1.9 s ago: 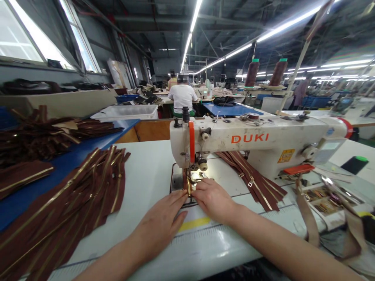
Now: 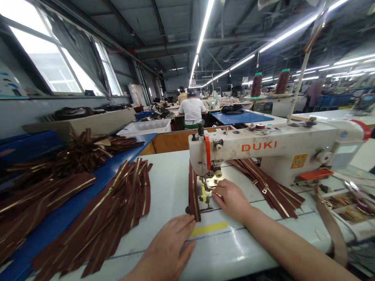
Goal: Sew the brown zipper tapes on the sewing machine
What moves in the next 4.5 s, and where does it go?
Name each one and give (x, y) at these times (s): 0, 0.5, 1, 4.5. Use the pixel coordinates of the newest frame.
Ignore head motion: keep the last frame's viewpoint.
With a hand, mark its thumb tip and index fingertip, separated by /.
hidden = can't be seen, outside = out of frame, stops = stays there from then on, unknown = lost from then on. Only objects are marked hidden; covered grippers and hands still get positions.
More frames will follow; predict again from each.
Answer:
brown zipper tape with gold teeth: (193, 191) (193, 195) (177, 194) (193, 209)
left hand: (192, 241)/(197, 223) (187, 199)/(201, 197) (187, 201)/(195, 204) unknown
right hand: (214, 194)/(215, 200) (220, 227)/(222, 201) (220, 227)/(225, 198) (192, 241)/(193, 209)

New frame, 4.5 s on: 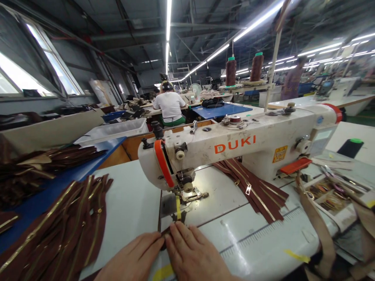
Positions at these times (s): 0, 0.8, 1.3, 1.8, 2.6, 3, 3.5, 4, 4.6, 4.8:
brown zipper tape with gold teeth: (163, 237) outside outside outside outside outside outside outside outside outside
right hand: outside/(164, 237) (184, 225)/(177, 227) (180, 223)/(179, 230) (183, 223)/(183, 230) (184, 220)/(184, 224) (183, 218)/(185, 222) (182, 217)/(184, 219) (181, 217)/(182, 220) (181, 216)/(181, 220) (185, 212)/(182, 218)

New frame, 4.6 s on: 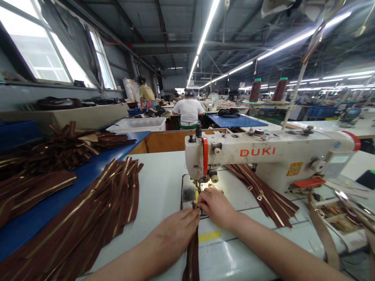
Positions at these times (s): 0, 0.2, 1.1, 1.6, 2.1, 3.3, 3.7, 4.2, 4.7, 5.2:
brown zipper tape with gold teeth: (193, 254) (194, 253) (201, 244) (202, 236) (203, 238) (207, 245) (211, 243) (211, 241) (209, 234) (210, 247)
left hand: (188, 231)/(202, 222) (188, 229)/(202, 220) (197, 210)/(205, 206) (199, 204)/(206, 199) (198, 204)/(204, 199) (202, 230)/(210, 221) (214, 271)/(222, 257) (214, 257)/(221, 253) (214, 260)/(222, 249) (203, 237)/(215, 231)
right hand: (199, 203)/(199, 206) (204, 200)/(201, 204) (204, 214)/(204, 217) (204, 208)/(205, 212) (206, 207)/(205, 211) (212, 219)/(209, 224) (217, 233)/(211, 241) (216, 233)/(212, 241) (212, 239)/(211, 240) (214, 243)/(211, 238)

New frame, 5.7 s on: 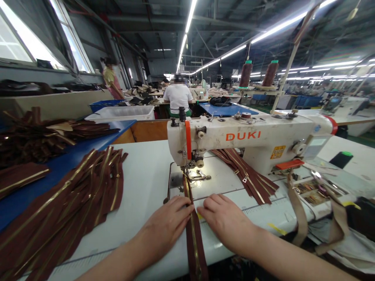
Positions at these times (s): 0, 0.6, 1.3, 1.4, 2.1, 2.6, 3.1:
brown zipper tape with gold teeth: (194, 233) (194, 235) (193, 228) (192, 227) (190, 219) (189, 211) (184, 208)
left hand: (187, 216)/(198, 212) (187, 216)/(198, 212) (187, 216)/(197, 211) (186, 216)/(196, 211) (185, 207)/(194, 201) (185, 196)/(191, 188) (184, 196)/(190, 188)
right hand: (205, 220)/(200, 215) (202, 221)/(198, 221) (200, 222)/(195, 219) (201, 221)/(196, 219) (198, 210)/(195, 209) (194, 192)/(193, 192) (194, 188)/(191, 187)

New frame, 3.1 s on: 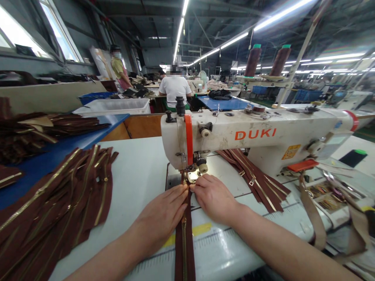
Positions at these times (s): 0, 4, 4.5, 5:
brown zipper tape with gold teeth: (185, 219) hidden hidden (157, 235)

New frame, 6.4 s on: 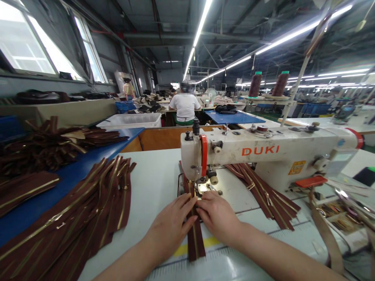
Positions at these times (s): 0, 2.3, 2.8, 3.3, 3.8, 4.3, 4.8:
brown zipper tape with gold teeth: (193, 212) (197, 208) (198, 203) (197, 203) (197, 206) (197, 205) (197, 203)
left hand: (194, 215)/(197, 200) (199, 213)/(200, 201) (200, 208)/(200, 198) (198, 209)/(200, 199) (198, 220)/(201, 207) (199, 214)/(200, 200) (199, 211)/(200, 199)
right hand: (199, 209)/(195, 211) (195, 185)/(194, 184) unknown

